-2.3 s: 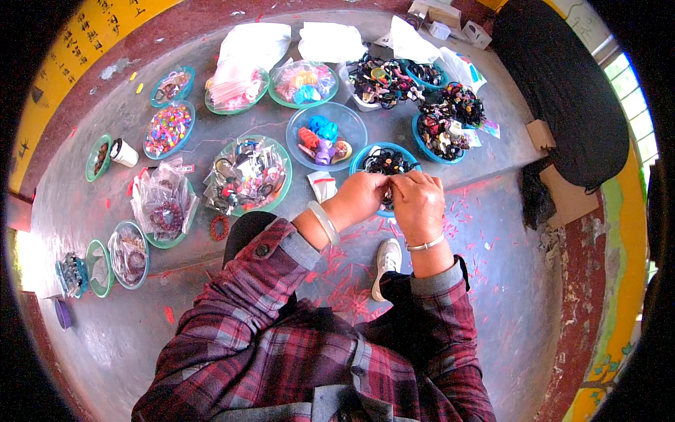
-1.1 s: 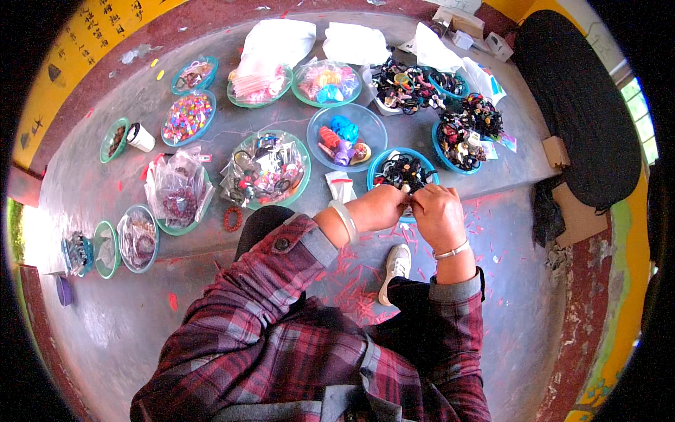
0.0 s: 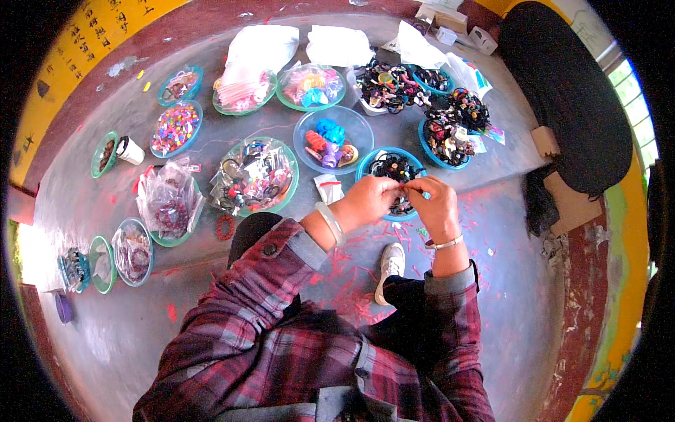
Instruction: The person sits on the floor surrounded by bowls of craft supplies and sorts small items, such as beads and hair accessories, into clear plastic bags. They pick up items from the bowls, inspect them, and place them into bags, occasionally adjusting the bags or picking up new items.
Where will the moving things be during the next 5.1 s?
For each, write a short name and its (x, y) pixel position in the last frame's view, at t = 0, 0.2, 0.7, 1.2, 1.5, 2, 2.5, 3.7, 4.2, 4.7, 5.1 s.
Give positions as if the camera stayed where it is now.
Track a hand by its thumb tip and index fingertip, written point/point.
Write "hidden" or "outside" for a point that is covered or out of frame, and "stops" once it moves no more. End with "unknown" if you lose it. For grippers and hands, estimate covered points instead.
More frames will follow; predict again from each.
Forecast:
small clear bag containing a black hair tie: (400, 200) (400, 199) (398, 204) (400, 200) (399, 195) (398, 198) (396, 201) (399, 195) stops
thin red adhesive backing strip: (403, 186) (403, 183) (405, 183) (406, 183) (407, 180) (403, 182) hidden (420, 182) (452, 197) hidden hidden
left hand: (398, 193)/(401, 188) (397, 188)/(402, 189) (398, 202)/(401, 198) (401, 192)/(404, 188) (398, 183)/(401, 183) (397, 185)/(401, 186) (399, 195)/(402, 191) (397, 178)/(406, 183) (384, 167)/(393, 172) stops
right hand: (411, 192)/(409, 186) (412, 190)/(412, 184) (406, 196)/(407, 195) (409, 188)/(412, 185) (418, 183)/(419, 180) (411, 189)/(411, 182) (405, 191)/(408, 193) (434, 182)/(431, 180) (463, 193)/(462, 191) (460, 219)/(463, 216) (455, 219)/(457, 215)

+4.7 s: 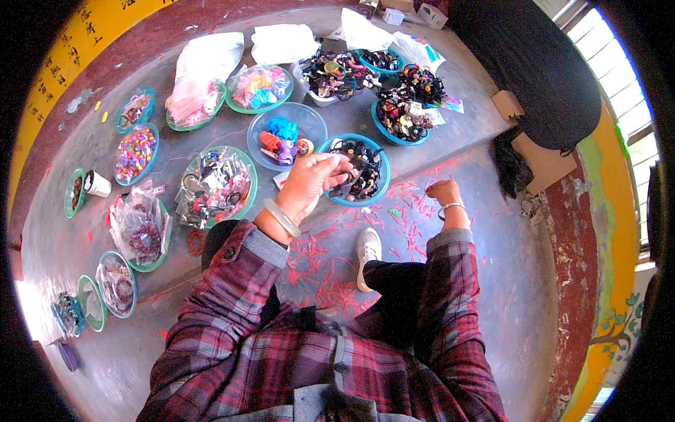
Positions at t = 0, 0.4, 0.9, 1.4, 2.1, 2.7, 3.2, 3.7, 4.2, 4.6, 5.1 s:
small clear bag containing a black hair tie: (349, 175) (347, 176) (349, 177) (350, 178) (352, 179) (356, 178) (362, 182) (361, 184) (358, 187) (358, 192) (357, 194)
right hand: (426, 192)/(430, 190) (421, 193)/(423, 190) (429, 195)/(431, 184) (430, 189)/(438, 184) (437, 201)/(448, 191) (394, 172)/(393, 161) (378, 174)/(377, 172) (376, 174)/(373, 171) (374, 173)/(374, 170) (371, 176)/(368, 169) (376, 175)/(368, 169)

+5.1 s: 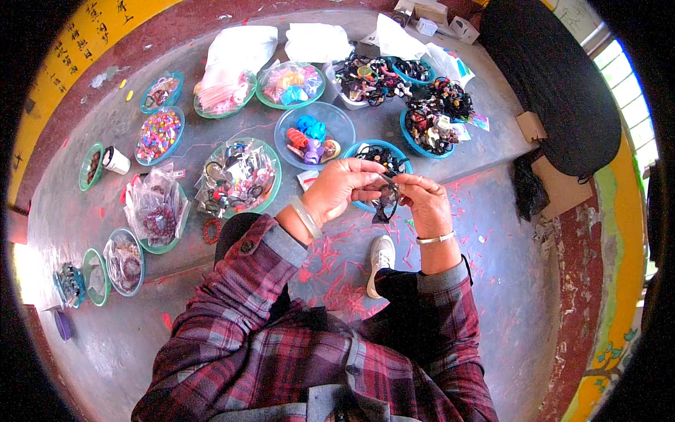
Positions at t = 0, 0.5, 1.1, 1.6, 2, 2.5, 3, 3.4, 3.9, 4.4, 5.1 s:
small clear bag containing a black hair tie: (385, 202) (387, 201) (385, 192) (382, 198) (386, 199) (377, 189) (383, 193) (383, 200) (389, 191) (357, 162) (247, 173)
left hand: (372, 171)/(382, 171) (372, 166)/(383, 170) (373, 169)/(379, 172) (381, 179)/(384, 183) (379, 174)/(383, 180) (367, 162)/(373, 168) (370, 164)/(377, 170) (380, 193)/(383, 181) (374, 174)/(378, 176) (340, 151)/(345, 154) (242, 169)/(245, 171)
right hand: (405, 185)/(398, 178) (404, 185)/(398, 180) (409, 177)/(405, 165) (390, 181)/(390, 180) (396, 180)/(396, 182) (416, 173)/(415, 180) (399, 179)/(398, 178) (391, 188)/(395, 187) (411, 184)/(412, 183) (424, 163)/(413, 158) (390, 173)/(383, 176)

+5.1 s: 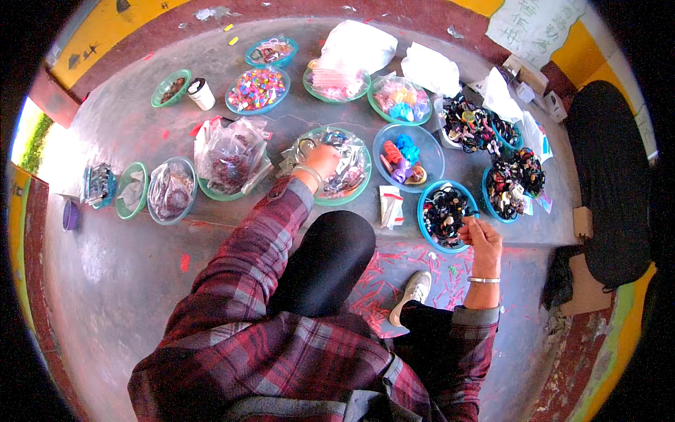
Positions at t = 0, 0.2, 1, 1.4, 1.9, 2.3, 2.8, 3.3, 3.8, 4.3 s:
small clear bag containing a black hair tie: (337, 164) (348, 167) (353, 176) (354, 178) (357, 173) hidden hidden hidden hidden hidden
stack of clear bags with red strips: (391, 207) (391, 207) (391, 207) (391, 207) (391, 207) (391, 207) (391, 207) (406, 206) (483, 225) (462, 228)
left hand: (335, 157)/(337, 161) (345, 160)/(345, 166) (354, 164)/(351, 164) (357, 170)/(351, 170) (368, 162)/(363, 164) (408, 206)/(406, 204) (388, 225)/(391, 211) (405, 207)/(404, 205) (448, 223)/(455, 219) (449, 227)/(447, 232)
right hand: (473, 221)/(466, 221) (468, 221)/(461, 222) (460, 223)/(454, 222) (459, 224)/(453, 224) (464, 224)/(457, 223) (465, 227)/(460, 226) (466, 231)/(460, 230) (463, 227)/(459, 225) (484, 221)/(481, 217) (465, 225)/(462, 224)

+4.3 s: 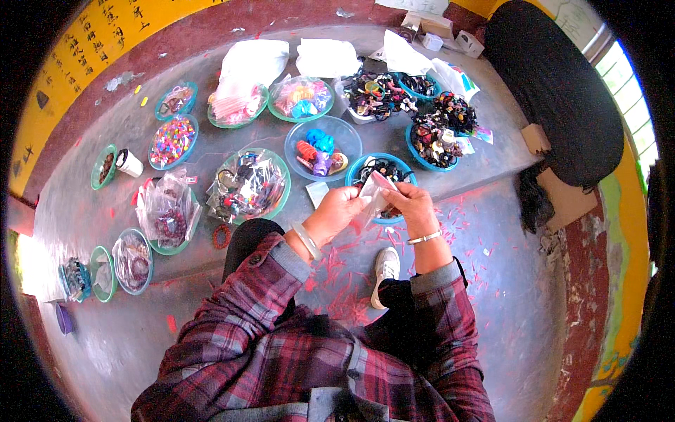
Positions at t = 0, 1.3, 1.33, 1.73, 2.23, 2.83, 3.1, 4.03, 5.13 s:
stack of clear bags with red strips: (372, 196) (365, 192) (365, 192) (368, 197) (353, 191) (324, 199) (320, 194) stops
left hand: (368, 199)/(370, 204) (360, 185)/(368, 189) (361, 186)/(369, 189) (364, 190)/(367, 197) (346, 191)/(348, 195) (319, 193)/(317, 189) (372, 188)/(381, 184) (381, 185)/(385, 191) (383, 193)/(387, 195)
right hand: (386, 191)/(384, 191) (389, 187)/(386, 187) (389, 187)/(386, 188) (395, 185)/(391, 185) (421, 176)/(418, 178) (414, 178)/(410, 179) (413, 183)/(411, 179) (395, 193)/(394, 193) (394, 197)/(399, 198)

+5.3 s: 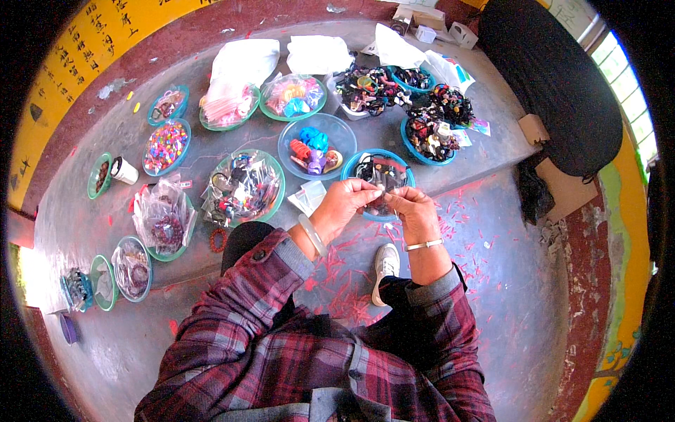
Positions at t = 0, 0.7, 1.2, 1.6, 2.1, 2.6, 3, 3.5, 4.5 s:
left hand: (378, 193)/(380, 193) (375, 188)/(371, 188) (373, 184)/(376, 186) (369, 181)/(379, 187) (374, 188)/(379, 191) (376, 189)/(376, 193) (377, 189)/(378, 192) (381, 197)/(385, 200) (383, 196)/(375, 178)

